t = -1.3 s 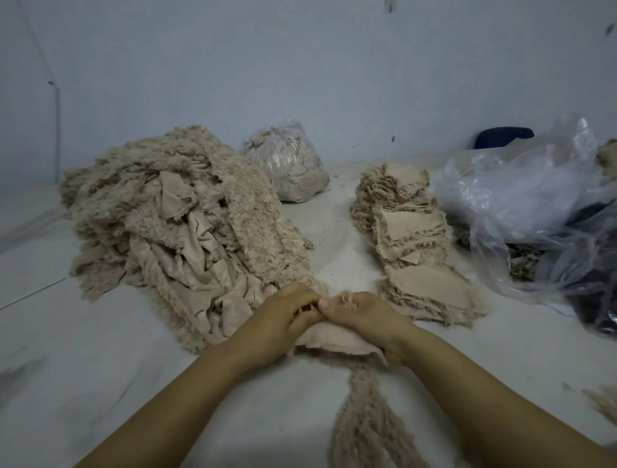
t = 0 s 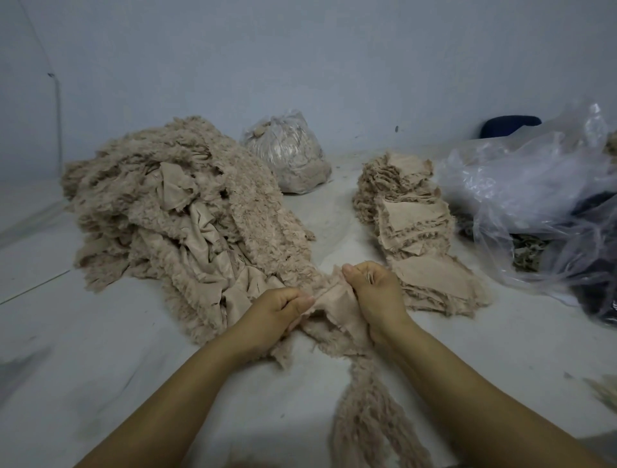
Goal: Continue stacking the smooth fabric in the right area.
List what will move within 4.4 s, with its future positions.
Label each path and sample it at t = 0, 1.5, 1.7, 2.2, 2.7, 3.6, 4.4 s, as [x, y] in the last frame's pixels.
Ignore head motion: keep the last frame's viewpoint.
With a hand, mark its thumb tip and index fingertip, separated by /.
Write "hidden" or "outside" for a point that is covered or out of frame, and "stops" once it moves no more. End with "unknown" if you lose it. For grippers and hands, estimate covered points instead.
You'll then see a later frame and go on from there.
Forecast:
large beige furry fabric sheet: [227, 288] [215, 279] [217, 276] [214, 275] [207, 284] [216, 278] [230, 279]
smooth beige fabric piece: [335, 304] [302, 319] [300, 330] [284, 287] [276, 291] [272, 280] [300, 286]
frayed beige fabric strip: [374, 425] [374, 425] [374, 425] [374, 425] [368, 423] [369, 410] [362, 395]
left hand: [312, 296]/[299, 316] [325, 246]/[322, 271] [347, 295]/[335, 311] [279, 239]/[273, 241] [264, 257]/[262, 248] [262, 248]/[265, 245] [290, 248]/[295, 253]
right hand: [343, 265]/[349, 280] [306, 296]/[315, 300] [310, 293]/[329, 287] [319, 307]/[329, 311] [326, 327]/[351, 329] [304, 338]/[315, 360] [303, 306]/[302, 320]

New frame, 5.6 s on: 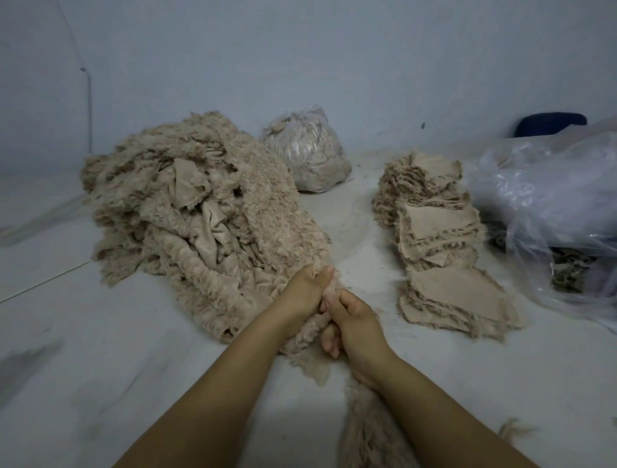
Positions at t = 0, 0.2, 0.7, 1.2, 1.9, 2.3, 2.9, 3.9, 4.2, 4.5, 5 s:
large beige furry fabric sheet: [236, 285] [237, 283] [232, 285] [236, 294] [236, 294] [236, 294] [239, 287] [230, 326] [225, 301] [225, 301] [232, 292]
smooth beige fabric piece: [326, 294] [322, 286] [298, 277] [329, 286] [358, 305] [426, 266] [455, 282] stops
smooth beige fabric piece: hidden hidden hidden hidden hidden hidden hidden [315, 285] [328, 308] [332, 282] [321, 263]
left hand: [330, 265]/[332, 284] [327, 250]/[320, 263] [302, 267]/[302, 268] [327, 258]/[333, 259] [355, 248]/[359, 265] [406, 252]/[403, 263] [294, 362]/[292, 349] [265, 289]/[273, 274] [308, 351]/[301, 277] [316, 324]/[311, 279] [305, 251]/[306, 262]
right hand: [327, 294]/[322, 313] [321, 298]/[320, 316] [299, 317]/[296, 335] [352, 276]/[348, 285] [351, 264]/[370, 293] [442, 230]/[438, 247] [329, 346]/[326, 332] [368, 295]/[349, 292] [325, 288]/[334, 297] [352, 246]/[348, 248] [325, 242]/[330, 236]

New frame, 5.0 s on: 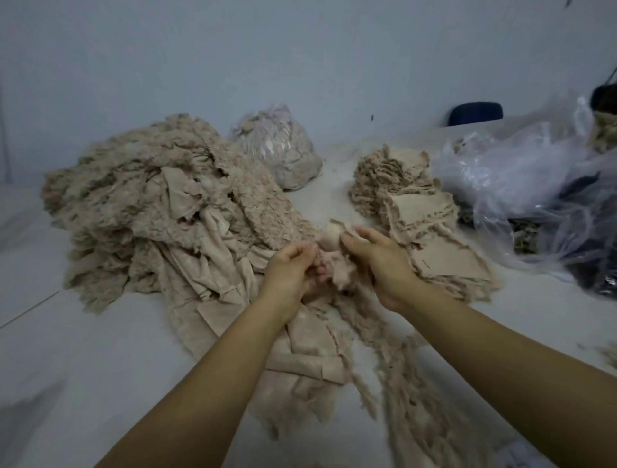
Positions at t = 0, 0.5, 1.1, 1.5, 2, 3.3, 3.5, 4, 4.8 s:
large beige furry fabric sheet: [236, 294] [236, 294] [250, 288] [237, 299] [250, 289] [255, 289] stops
smooth beige fabric piece: [335, 256] [396, 247] [446, 251] [446, 251] [446, 251] [446, 251] [446, 251] [446, 251] hidden
smooth beige fabric piece: hidden hidden hidden [308, 286] [329, 287] [387, 252] [380, 261] [359, 246] [442, 248]
left hand: [318, 247]/[323, 257] [374, 238]/[375, 249] [331, 295]/[329, 294] [296, 289]/[294, 269] [321, 257]/[321, 275] [336, 258]/[340, 262] [371, 248]/[371, 253] [346, 244]/[357, 248] [383, 253]/[381, 262]
right hand: [339, 236]/[341, 230] [413, 214]/[423, 239] [384, 257]/[379, 261] [291, 317]/[331, 318] [316, 270]/[328, 282] [386, 232]/[386, 243] [377, 238]/[369, 255] [379, 274]/[381, 257] [452, 226]/[453, 228]

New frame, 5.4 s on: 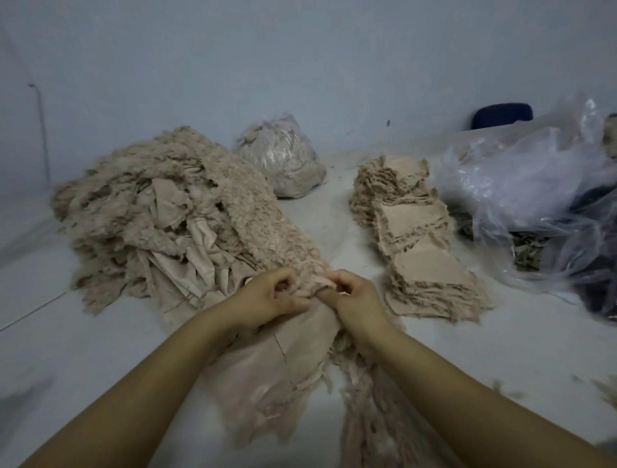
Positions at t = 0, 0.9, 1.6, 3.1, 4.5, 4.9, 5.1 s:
smooth beige fabric piece: [310, 323] [315, 306] [364, 290] [333, 296] [399, 280] [419, 245] [421, 265]
frayed beige fabric strip: [376, 415] [374, 396] [359, 392] stops
left hand: [307, 297]/[295, 295] [313, 257]/[308, 273] [296, 287]/[283, 300] [333, 270]/[330, 276] [382, 258]/[364, 278] [390, 243]/[378, 260] [375, 265]/[364, 283]
right hand: [316, 291]/[316, 289] [338, 324]/[346, 327] [362, 256]/[376, 277] [360, 261]/[353, 283] [399, 239]/[422, 261] [439, 217]/[443, 227] [441, 244]/[446, 251]

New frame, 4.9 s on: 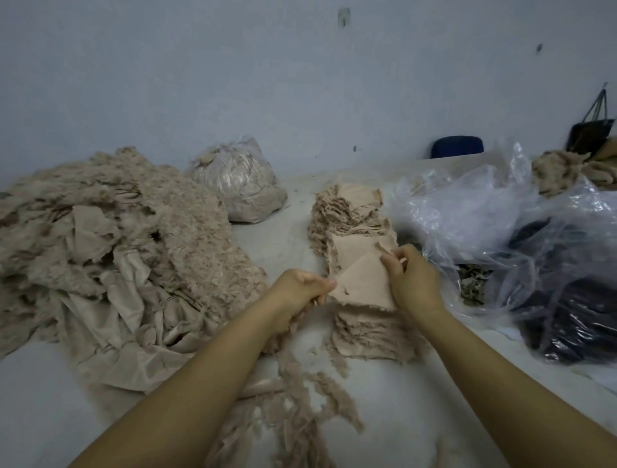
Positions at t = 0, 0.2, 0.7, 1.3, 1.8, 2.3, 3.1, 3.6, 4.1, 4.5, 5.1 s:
large beige furry fabric sheet: [154, 338] [154, 338] [141, 330] [138, 339] [137, 340] [151, 332] [129, 328] [126, 323] [126, 323] [91, 332] [91, 336]
smooth beige fabric piece: [364, 282] [370, 299] [376, 299] [376, 299] [376, 299] [376, 299] [376, 299] hidden hidden hidden hidden
smooth beige fabric piece: hidden hidden [231, 379] [235, 358] [271, 358] [273, 314] [261, 294] [349, 265] [371, 294] stops
smooth beige fabric piece: hidden hidden hidden hidden hidden hidden hidden hidden hidden [192, 396] [220, 370]
left hand: [336, 279]/[322, 299] [322, 301]/[309, 322] [242, 360]/[253, 343] [232, 317]/[223, 332] [281, 307]/[280, 313] [257, 268]/[270, 272] [247, 249]/[258, 257] [323, 241]/[321, 261] [233, 391]/[251, 363] [210, 327]/[201, 341] [231, 312]/[220, 330]
right hand: [386, 252]/[390, 261] [390, 277]/[396, 285] [248, 349]/[256, 345] [245, 326]/[255, 343] [273, 330]/[283, 325] [303, 289]/[284, 304] [246, 359]/[254, 370] [368, 255]/[367, 267] [334, 293]/[333, 288] [184, 379]/[209, 384] [220, 333]/[222, 350]

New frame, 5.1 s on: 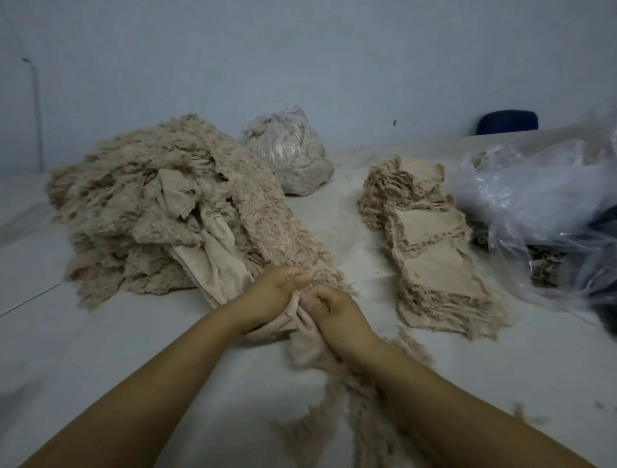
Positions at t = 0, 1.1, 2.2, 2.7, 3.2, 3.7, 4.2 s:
smooth beige fabric piece: [301, 328] [326, 290] [336, 308] [314, 271] [304, 263] [336, 261] [291, 260]
frayed beige fabric strip: [371, 425] [371, 425] [371, 425] [369, 380] [371, 388] [360, 381] [354, 402]
left hand: [306, 277]/[299, 293] [334, 249]/[340, 260] [359, 275]/[351, 293] [306, 249]/[323, 240] [294, 245]/[306, 243] [337, 256]/[341, 265] [293, 256]/[300, 242]
right hand: [299, 295]/[306, 310] [358, 270]/[350, 279] [351, 270]/[357, 289] [328, 308]/[344, 330] [326, 308]/[332, 317] [345, 266]/[341, 280] [326, 296]/[336, 326]

